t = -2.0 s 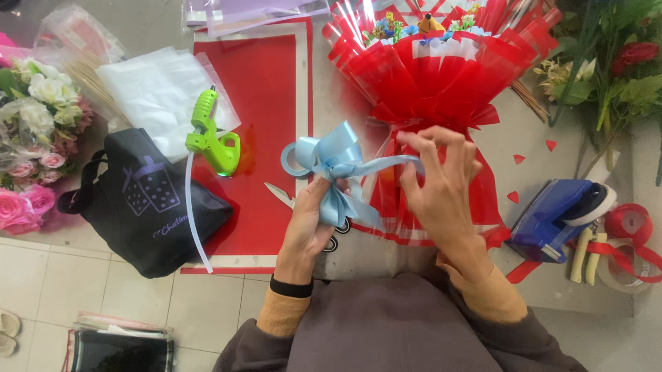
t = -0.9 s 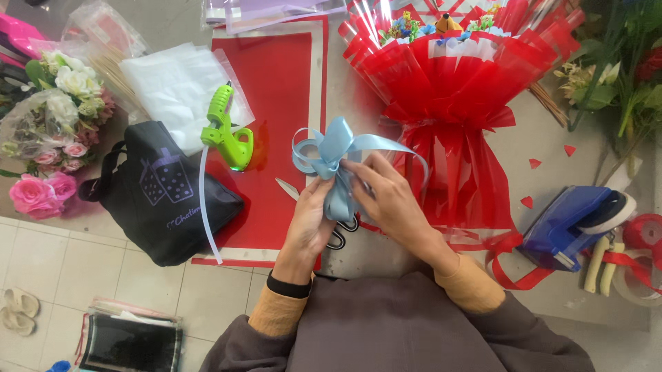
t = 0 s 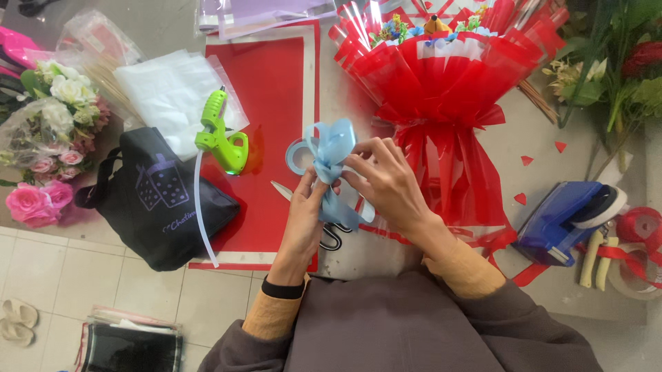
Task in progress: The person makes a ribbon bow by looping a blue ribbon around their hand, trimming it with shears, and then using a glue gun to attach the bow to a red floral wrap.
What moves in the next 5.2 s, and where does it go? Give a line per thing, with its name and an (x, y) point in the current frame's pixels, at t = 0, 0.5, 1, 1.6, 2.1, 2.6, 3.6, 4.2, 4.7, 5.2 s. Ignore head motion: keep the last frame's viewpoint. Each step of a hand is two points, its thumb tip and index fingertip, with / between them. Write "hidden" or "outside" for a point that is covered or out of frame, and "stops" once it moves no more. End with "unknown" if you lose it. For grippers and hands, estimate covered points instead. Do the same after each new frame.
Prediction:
light blue ribbon bow: (330, 170) (324, 166) (333, 165) (340, 165) (339, 164) (326, 155) (329, 167) stops
left hand: (328, 173)/(330, 165) (322, 168)/(325, 160) (335, 164)/(337, 161) (344, 167)/(341, 167) (341, 168)/(340, 168) (322, 159)/(324, 157) (323, 173)/(321, 166) (332, 174)/(331, 168) (336, 172)/(336, 171) (325, 171)/(325, 173)
right hand: (349, 172)/(344, 165) (335, 181)/(340, 170) (351, 175)/(351, 167) (352, 165)/(353, 163) (350, 167)/(350, 157) (369, 148)/(375, 130) (345, 187)/(330, 169) (356, 175)/(346, 170) (351, 181)/(339, 166) (352, 195)/(345, 165)

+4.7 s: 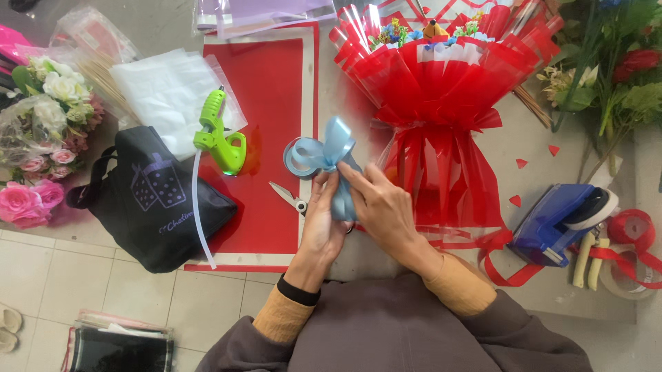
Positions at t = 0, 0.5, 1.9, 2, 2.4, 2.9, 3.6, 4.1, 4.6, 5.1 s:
light blue ribbon bow: (332, 166) (331, 169) (360, 163) (364, 162) (367, 162) (361, 165) (342, 158) (339, 161) (329, 178) (321, 166)
left hand: (337, 172)/(337, 171) (326, 171)/(325, 173) (354, 159)/(356, 144) (369, 162)/(360, 148) (364, 169)/(361, 164) (371, 174)/(371, 182) (352, 159)/(346, 173) (349, 163)/(347, 174) (348, 183)/(338, 199) (327, 170)/(330, 171)
right hand: (352, 181)/(341, 165) (354, 195)/(346, 165) (359, 148)/(362, 150) (362, 145)/(365, 149) (371, 137)/(373, 143) (358, 145)/(360, 143) (357, 167)/(351, 150) (357, 156)/(355, 156) (371, 159)/(371, 161) (342, 202)/(341, 195)

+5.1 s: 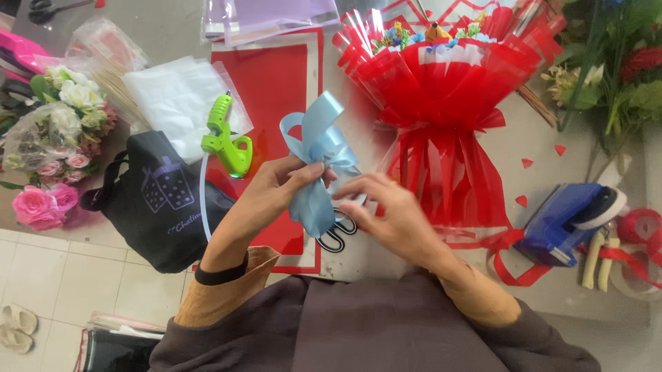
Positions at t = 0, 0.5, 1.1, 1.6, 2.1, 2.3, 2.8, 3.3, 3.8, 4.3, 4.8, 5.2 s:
light blue ribbon bow: (322, 165) (307, 187) (307, 222) (329, 205) (332, 226) (335, 228) (336, 252) (367, 198) (370, 197) (368, 205) (380, 190) (379, 194)
left hand: (327, 168)/(331, 170) (318, 194)/(313, 192) (327, 230)/(301, 251) (332, 207)/(335, 213) (344, 246)/(337, 235) (346, 250)/(344, 239) (348, 262)/(344, 265) (352, 222)/(348, 246) (366, 204)/(372, 192) (392, 219)/(375, 207) (373, 190)/(379, 195) (376, 197)/(371, 200)
right hand: (343, 200)/(342, 193) (353, 215)/(362, 213) (386, 252)/(405, 263) (355, 245)/(349, 251) (359, 215)/(348, 202) (352, 225)/(333, 213) (388, 238)/(402, 246) (401, 202)/(410, 212) (419, 204)/(415, 203) (374, 197)/(377, 187) (382, 171)/(384, 168) (379, 170)/(381, 167)

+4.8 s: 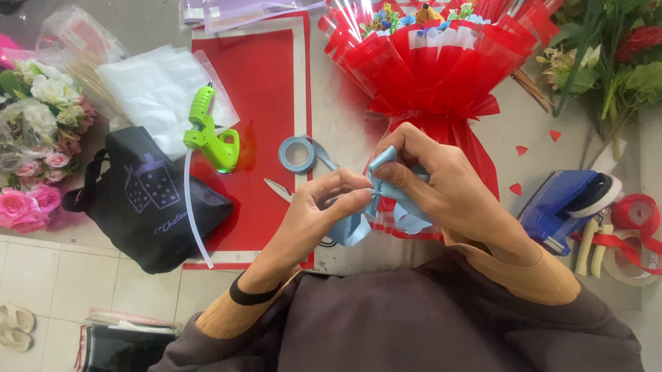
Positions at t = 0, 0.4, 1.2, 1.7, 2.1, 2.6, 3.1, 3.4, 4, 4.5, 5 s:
light blue ribbon bow: (374, 190) (373, 193) (368, 208) (369, 207) (362, 215) (338, 194) (335, 201) (334, 215) (314, 212) (311, 221) (287, 203)
left hand: (367, 189)/(373, 194) (370, 198)/(365, 200) (351, 201)/(366, 209) (363, 211)/(362, 219) (358, 219)/(358, 226) (338, 188)/(336, 211) (342, 209)/(339, 210) (343, 221)/(341, 223) (315, 218)/(314, 220) (313, 238)/(307, 233) (288, 215)/(279, 222)
right hand: (376, 170)/(378, 166) (373, 168)/(375, 165) (381, 158)/(375, 155) (375, 156)/(377, 155) (362, 154)/(357, 151) (369, 226)/(373, 211) (353, 221)/(356, 198) (374, 198)/(381, 206) (333, 243)/(333, 215) (362, 216)/(354, 206) (341, 213)/(345, 221)

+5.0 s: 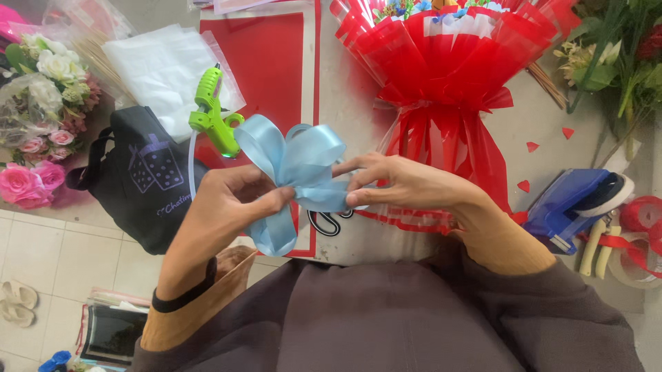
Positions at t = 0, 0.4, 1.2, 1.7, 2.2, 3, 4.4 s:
light blue ribbon bow: (291, 187) (248, 156) (297, 204) (300, 210) (301, 214) (306, 193) (317, 199)
black and white handled scissors: (311, 204) (311, 204) (311, 204) (311, 204) (311, 204) (362, 224) (357, 192)
left hand: (292, 200)/(282, 206) (260, 166)/(253, 173) (271, 194)/(241, 203) (359, 202)/(347, 203) (334, 170)/(334, 186) (298, 139)/(309, 142) (327, 161)/(330, 165)
right hand: (345, 199)/(349, 208) (368, 189)/(369, 194) (368, 184)/(375, 184) (375, 201)/(373, 188) (351, 176)/(349, 146) (383, 276)/(382, 255) (360, 232)/(371, 232)

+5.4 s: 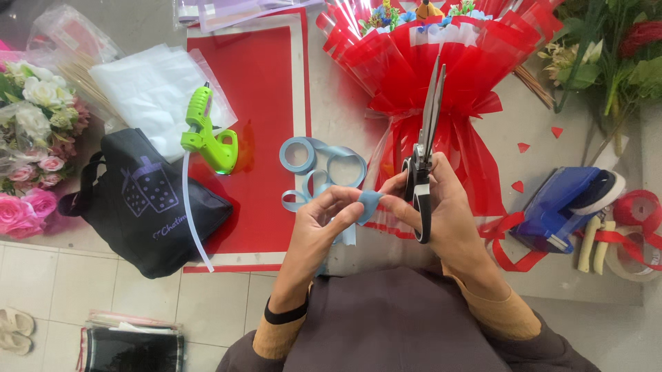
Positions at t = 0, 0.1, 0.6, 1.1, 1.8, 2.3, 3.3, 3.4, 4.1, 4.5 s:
light blue ribbon bow: (329, 207) (329, 207) (333, 213) (335, 218) (336, 221) (336, 221) (336, 221) (336, 221) (326, 214) (328, 221)
black and white handled scissors: (421, 160) (423, 161) (426, 166) (409, 179) (426, 157) (403, 168) (377, 218) (376, 219) (418, 266) (435, 248)
left hand: (364, 206)/(367, 196) (364, 204)/(367, 195) (368, 210)/(370, 196) (370, 223)/(374, 211) (368, 219)/(364, 214) (353, 190)/(353, 185) (345, 190)/(346, 187) (345, 191)/(345, 187) (302, 210)/(305, 212) (329, 253)/(333, 261)
right hand: (380, 203)/(403, 176) (380, 204)/(402, 178) (380, 208)/(395, 181) (372, 217)/(385, 186) (380, 206)/(402, 176) (387, 223)/(406, 194) (366, 252)/(399, 238) (367, 250)/(400, 239) (444, 297)/(451, 286) (457, 269)/(467, 247)

